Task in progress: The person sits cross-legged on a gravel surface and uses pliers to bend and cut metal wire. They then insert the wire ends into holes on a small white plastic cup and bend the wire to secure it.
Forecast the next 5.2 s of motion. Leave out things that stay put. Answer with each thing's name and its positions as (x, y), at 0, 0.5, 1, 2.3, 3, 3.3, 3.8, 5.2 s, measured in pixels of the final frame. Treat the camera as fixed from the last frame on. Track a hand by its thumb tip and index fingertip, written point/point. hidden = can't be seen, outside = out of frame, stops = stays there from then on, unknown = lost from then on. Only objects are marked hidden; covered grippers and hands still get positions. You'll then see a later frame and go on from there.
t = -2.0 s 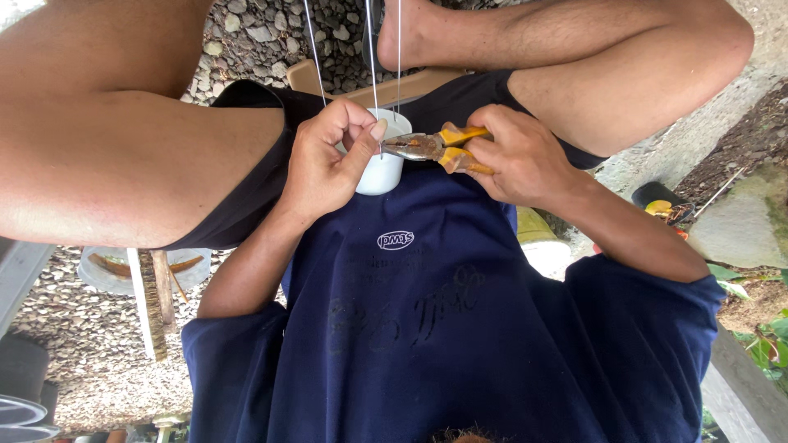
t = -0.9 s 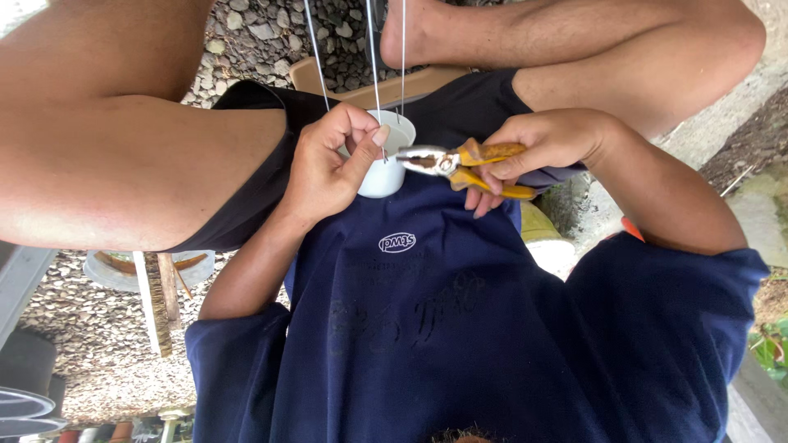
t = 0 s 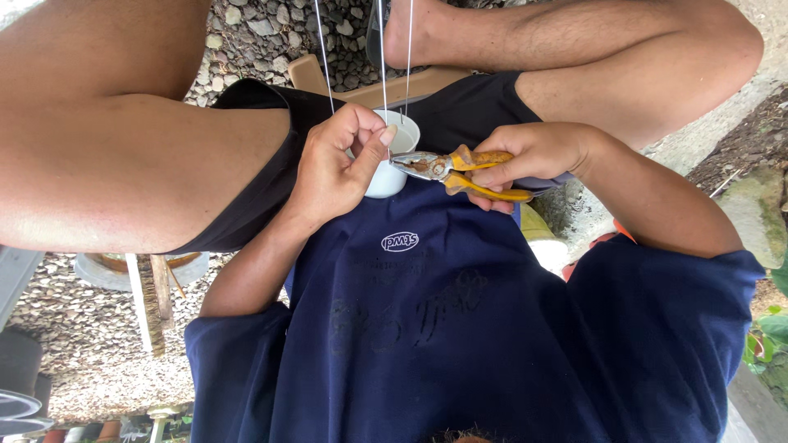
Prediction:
yellow-handled pliers: (453, 169) (454, 169) (455, 135) (452, 171) (469, 155) (462, 138) (456, 135) (454, 135)
left hand: (390, 134)/(379, 137) (389, 135)/(379, 138) (391, 140)/(381, 141) (395, 148)/(383, 157) (394, 147)/(383, 156) (388, 158)/(387, 145) (395, 173)/(387, 142) (402, 178)/(398, 155)
right hand: (474, 182)/(459, 197) (472, 195)/(474, 184) (483, 161)/(469, 139) (468, 197)/(481, 190) (477, 183)/(481, 165) (487, 159)/(480, 138) (484, 152)/(480, 135) (490, 132)/(487, 126)

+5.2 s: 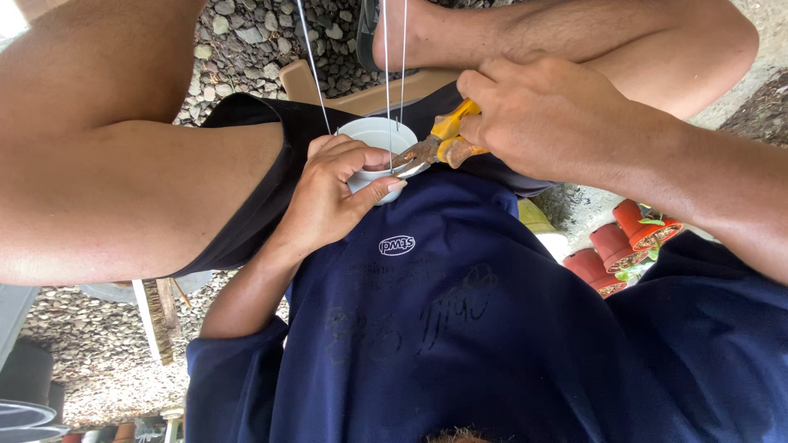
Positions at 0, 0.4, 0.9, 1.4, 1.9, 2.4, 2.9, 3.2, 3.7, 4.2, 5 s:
small white plastic cup with wire hanger: (378, 159) (377, 159) (377, 156) (377, 157) (377, 157) (377, 156) (376, 158) (377, 158) (379, 160) (389, 175) (378, 158)
yellow-handled pliers: (446, 143) (443, 144) (454, 142) (449, 144) (447, 144) (446, 144) (443, 139) (442, 137) (447, 136) (488, 91) (446, 97)
left hand: (396, 187)/(391, 164) (393, 184)/(388, 164) (395, 198)/(392, 152) (399, 197)/(389, 157) (397, 184)/(387, 157) (400, 185)/(386, 161) (400, 185)/(381, 166) (401, 185)/(382, 170) (400, 197)/(384, 170) (379, 199)/(374, 190) (383, 165)/(361, 148)
right hand: (482, 139)/(480, 132) (489, 134)/(489, 127) (499, 148)/(492, 130) (484, 156)/(487, 130) (490, 149)/(482, 132) (476, 147)/(480, 106) (480, 118)/(478, 93) (476, 113)/(472, 96) (471, 129)/(451, 81) (458, 137)/(454, 107) (421, 133)/(431, 111)

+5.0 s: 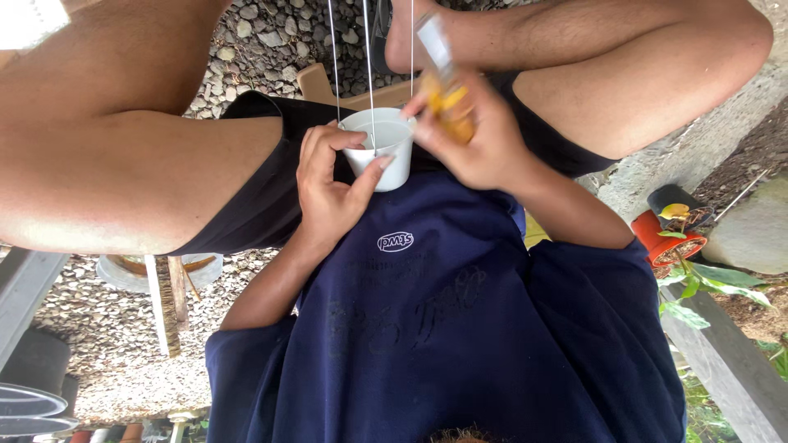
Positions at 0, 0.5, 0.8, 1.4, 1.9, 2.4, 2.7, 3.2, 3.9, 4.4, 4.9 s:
left hand: (383, 157)/(361, 139) (371, 132)/(381, 116) (391, 139)/(394, 120) (391, 152)/(381, 142) (395, 162)/(385, 148) (395, 157)/(382, 145) (395, 156)/(379, 145) (397, 154)/(382, 147) (393, 163)/(388, 160) (403, 181)/(342, 85) (403, 174)/(379, 135)
right hand: (420, 124)/(429, 103) outside (478, 50)/(480, 37) (394, 135)/(396, 122) (390, 134)/(396, 128) (389, 130)/(396, 125) (389, 129)/(396, 125) (388, 128)/(396, 124) (390, 134)/(399, 132) (405, 128)/(406, 122) outside

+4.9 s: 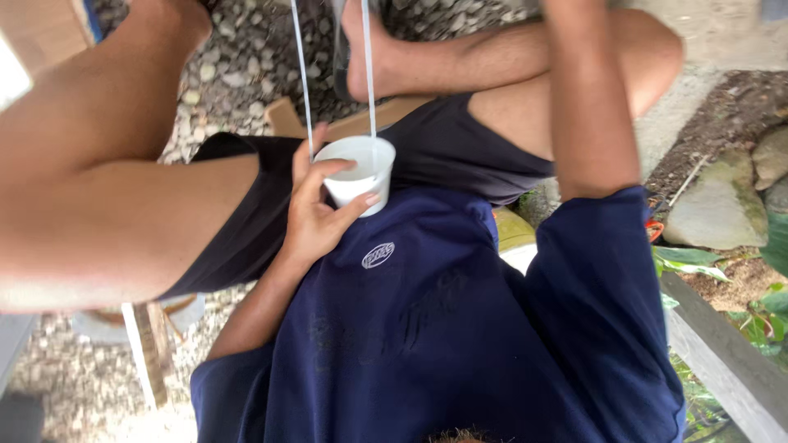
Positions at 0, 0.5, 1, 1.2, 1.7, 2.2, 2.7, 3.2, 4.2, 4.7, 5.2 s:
yellow-handled pliers: hidden (535, 43) (441, 183) (439, 181) (435, 177) (435, 180) (431, 182) (434, 179) (436, 177) (428, 179) (426, 180)
left hand: (375, 194)/(349, 159) (380, 194)/(362, 170) (370, 190)/(341, 184) (370, 190)/(341, 183) (373, 187)/(335, 155) (373, 190)/(372, 183) (368, 177)/(371, 179) (382, 151)/(370, 150) (378, 156)/(377, 164) stops
right hand: (508, 5)/outside (516, 103)/(513, 78) (465, 200)/(466, 208) (470, 196)/(471, 202) (462, 188)/(456, 201) (470, 210)/(485, 189) (459, 211)/(456, 204) (465, 208)/(485, 180) (450, 199)/(452, 198) (447, 204)/(450, 188) (438, 195)/(453, 177)

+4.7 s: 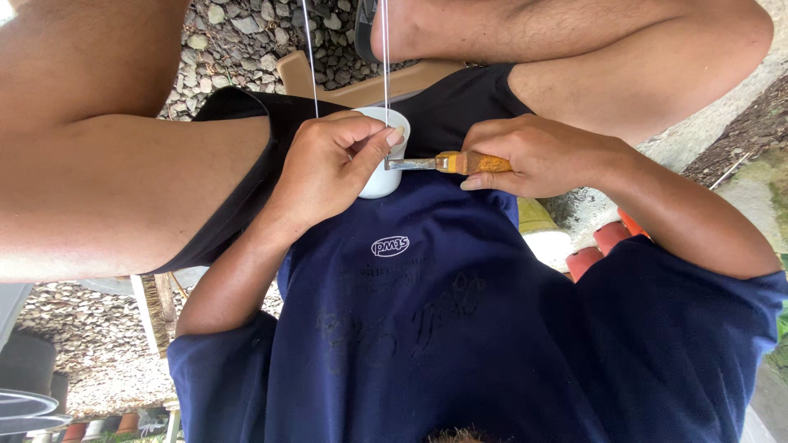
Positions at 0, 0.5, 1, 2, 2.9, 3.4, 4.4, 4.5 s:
yellow-handled pliers: (448, 162) (446, 162) (462, 139) (457, 131) (459, 176) (459, 176) (451, 157) (463, 157)
left hand: (395, 137)/(392, 139) (395, 137)/(389, 142) (377, 152)/(387, 138) (380, 176)/(377, 161) (385, 170)/(388, 155) (389, 163)/(394, 140) (394, 149)/(391, 152) (394, 147)/(391, 149)
right hand: (468, 192)/(471, 173) (458, 180)/(475, 161) (486, 162)/(476, 149) (495, 150)/(471, 129) (480, 207)/(484, 192) (474, 207)/(478, 189) (472, 171)/(477, 149) (481, 176)/(479, 162)

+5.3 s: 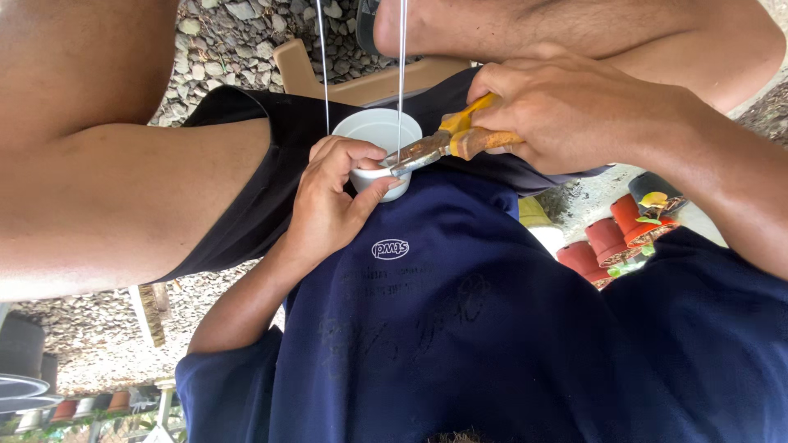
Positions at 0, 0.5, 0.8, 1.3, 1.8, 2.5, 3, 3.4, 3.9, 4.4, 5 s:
small white plastic cup with wire hanger: (378, 153) (379, 155) (377, 154) (379, 153) (380, 156) (380, 151) (380, 149) (380, 149) (380, 149) (379, 151) (380, 180)
yellow-handled pliers: (453, 138) (449, 138) (450, 138) (450, 135) (448, 135) (456, 137) (452, 140) (452, 141) (447, 134) (444, 128) (495, 99)
left hand: (395, 181)/(378, 156) (388, 184)/(393, 153) (390, 183)/(395, 155) (401, 182)/(397, 162) (401, 180)/(394, 160) (393, 184)/(393, 148) (397, 176)/(393, 147) (400, 182)/(391, 152) (398, 181)/(388, 160) (397, 182)/(387, 163) (369, 195)/(354, 191)
right hand: (494, 149)/(457, 151) (485, 135)/(473, 127) (494, 136)/(480, 131) (497, 134)/(480, 130) (488, 134)/(492, 118) (505, 138)/(491, 128) (499, 147)/(497, 129) (489, 132)/(494, 95) (475, 123)/(486, 91) (473, 117)/(474, 93) (460, 139)/(454, 92)

